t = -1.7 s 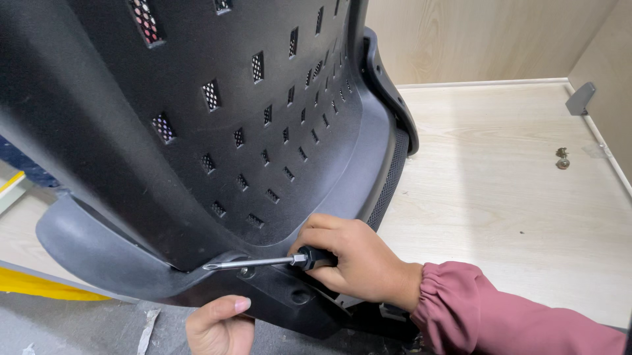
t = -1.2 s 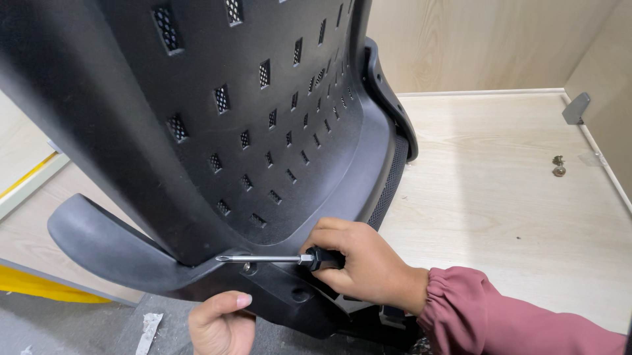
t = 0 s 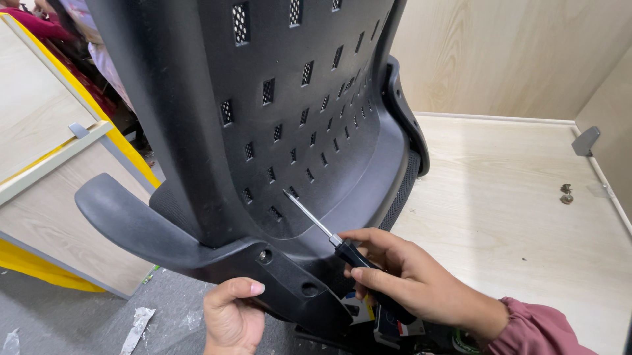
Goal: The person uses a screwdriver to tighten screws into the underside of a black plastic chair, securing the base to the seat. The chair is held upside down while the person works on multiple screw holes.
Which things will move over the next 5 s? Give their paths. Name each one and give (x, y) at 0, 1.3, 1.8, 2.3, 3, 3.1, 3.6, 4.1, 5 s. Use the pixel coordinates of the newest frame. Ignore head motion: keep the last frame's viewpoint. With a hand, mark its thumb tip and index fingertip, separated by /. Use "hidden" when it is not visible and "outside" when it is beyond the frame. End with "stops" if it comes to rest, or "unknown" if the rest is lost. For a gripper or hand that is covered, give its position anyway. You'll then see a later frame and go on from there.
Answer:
black-handled screwdriver: (348, 251) (351, 297) (342, 292) (350, 294) (358, 289) (357, 285) (358, 287) (353, 284) (349, 305)
left hand: (247, 288)/(249, 289) (255, 284)/(258, 272) (253, 286)/(251, 275) (250, 285)/(248, 285) (253, 285)/(256, 275) (251, 287)/(255, 272) (255, 286)/(257, 259) (252, 286)/(254, 273) (254, 286)/(253, 279)
right hand: (359, 272)/(339, 240) (385, 335)/(356, 287) (374, 313)/(353, 290) (389, 351)/(352, 294) (393, 331)/(366, 269) (392, 322)/(371, 261) (401, 334)/(382, 304) (393, 286)/(380, 324) outside/(379, 323)

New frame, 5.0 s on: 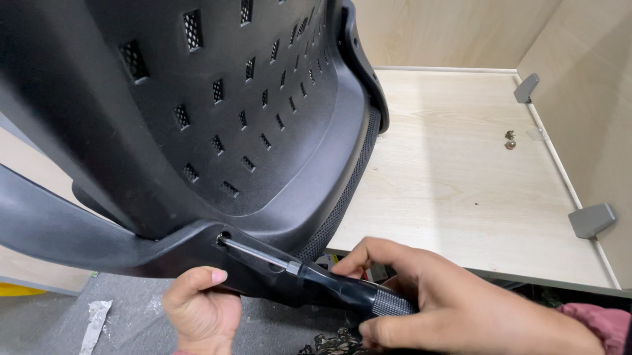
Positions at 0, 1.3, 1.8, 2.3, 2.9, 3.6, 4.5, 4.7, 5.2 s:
black-handled screwdriver: (316, 277) (325, 245) (323, 269) (314, 268) (310, 272) (314, 263) (313, 268) (314, 270) (317, 262)
left hand: (211, 271)/(209, 263) (214, 265)/(213, 253) (211, 274)/(206, 272) (210, 270)/(203, 277) (211, 270)/(204, 276) (210, 275)/(210, 266) (211, 270)/(210, 273) (211, 278)/(213, 261) (213, 271)/(210, 273)
right hand: (375, 333)/(349, 290) (380, 268)/(357, 236) (368, 312)/(370, 286) (354, 289)/(350, 285) (352, 289)/(364, 307) (362, 261)/(340, 251) (347, 296)/(338, 285) (358, 271)/(353, 285) (360, 265)/(345, 262)

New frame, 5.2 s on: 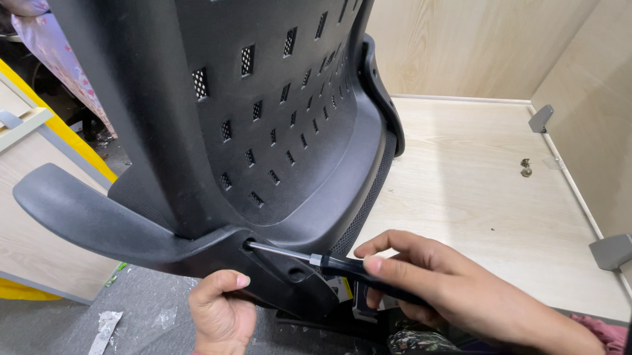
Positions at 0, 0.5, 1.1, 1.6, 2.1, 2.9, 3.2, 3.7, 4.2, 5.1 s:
black-handled screwdriver: (338, 265) (335, 266) (332, 279) (336, 271) (335, 274) (336, 272) (336, 268) (338, 264) (338, 269) (356, 254)
left hand: (235, 275)/(232, 277) (233, 280)/(235, 271) (233, 279)/(233, 276) (233, 277)/(232, 279) (233, 279)/(235, 271) (231, 280)/(234, 267) (231, 274)/(235, 259) (232, 273)/(235, 264) (232, 276)/(232, 278) (231, 277)/(233, 271)
right hand: (379, 267)/(363, 267) (373, 258)/(363, 275) (359, 276)/(362, 303) (372, 266)/(364, 294) (370, 266)/(369, 288) (361, 318)/(363, 290) (369, 279)/(361, 302) (371, 274)/(367, 284) (361, 302)/(358, 288) (387, 290)/(379, 280)

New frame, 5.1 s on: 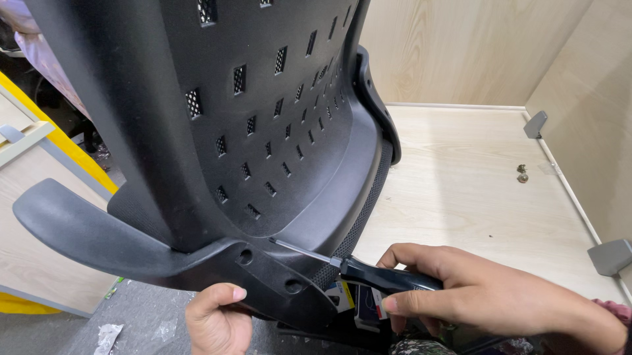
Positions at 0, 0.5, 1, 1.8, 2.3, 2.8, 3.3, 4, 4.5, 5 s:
black-handled screwdriver: (354, 268) (351, 272) (355, 269) (344, 303) (345, 288) (359, 277) (381, 280) (349, 279) (330, 281) (325, 277)
left hand: (230, 291)/(232, 285) (234, 297)/(236, 269) (234, 287)/(237, 263) (229, 291)/(229, 291) (233, 295)/(237, 276) (229, 289)/(227, 291) (221, 290)/(226, 271) (221, 289)/(221, 275) (224, 294)/(224, 287) (223, 292)/(220, 298)
right hand: (384, 305)/(377, 294) (385, 312)/(373, 291) (390, 311)/(380, 297) (399, 339)/(391, 321) (401, 322)/(388, 307) (392, 315)/(387, 301) (408, 313)/(402, 306) (382, 303)/(351, 265) (360, 301)/(331, 265) (355, 302)/(327, 267)

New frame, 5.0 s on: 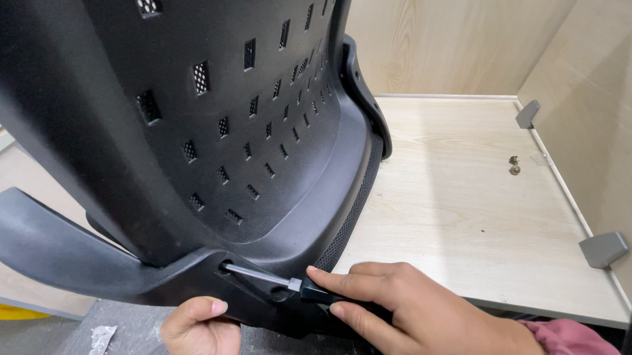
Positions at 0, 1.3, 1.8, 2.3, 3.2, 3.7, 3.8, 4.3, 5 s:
black-handled screwdriver: (308, 288) (311, 294) (304, 306) (303, 313) (309, 306) (308, 286) (294, 292) (310, 301) (299, 302)
left hand: (210, 299)/(207, 306) (209, 307)/(210, 300) (204, 310)/(205, 306) (205, 305)/(206, 289) (212, 303)/(216, 283) (212, 294)/(206, 266) (214, 294)/(216, 270) (216, 296)/(213, 290) (122, 323)/(167, 246)
right hand: (339, 314)/(310, 276) (340, 333)/(336, 298) (329, 340)/(313, 303) outside/(328, 330) (343, 297)/(321, 313) (345, 321)/(320, 269) (340, 335)/(307, 286) (339, 293)/(301, 291) (333, 327)/(296, 292)

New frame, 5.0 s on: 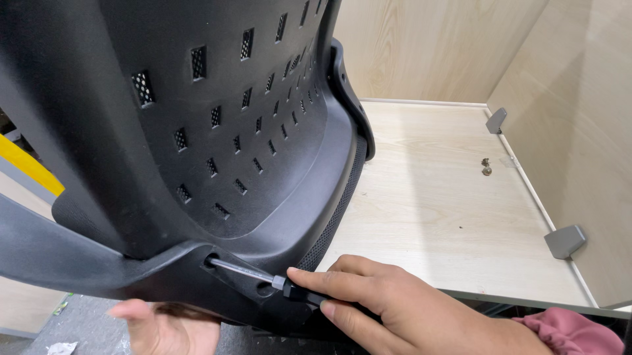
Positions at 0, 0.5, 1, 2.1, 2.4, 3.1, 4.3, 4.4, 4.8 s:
black-handled screwdriver: (294, 288) (289, 294) (290, 295) (312, 284) (327, 256) (411, 203) (435, 158) (430, 158) (405, 162)
left hand: (108, 315)/(152, 239) (93, 302)/(120, 244) (88, 301)/(114, 246) (240, 287)/(227, 265) (190, 272)/(200, 263) (194, 267)/(211, 257) (187, 268)/(208, 248) (189, 267)/(209, 248) (195, 266)/(193, 240)
right hand: (329, 309)/(290, 279) (316, 311)/(285, 279) (315, 303)/(287, 283) (348, 312)/(358, 313) (356, 285)/(368, 287) (410, 222)/(421, 232) (443, 175)/(446, 169) (440, 174)/(440, 165) (409, 183)/(412, 171)

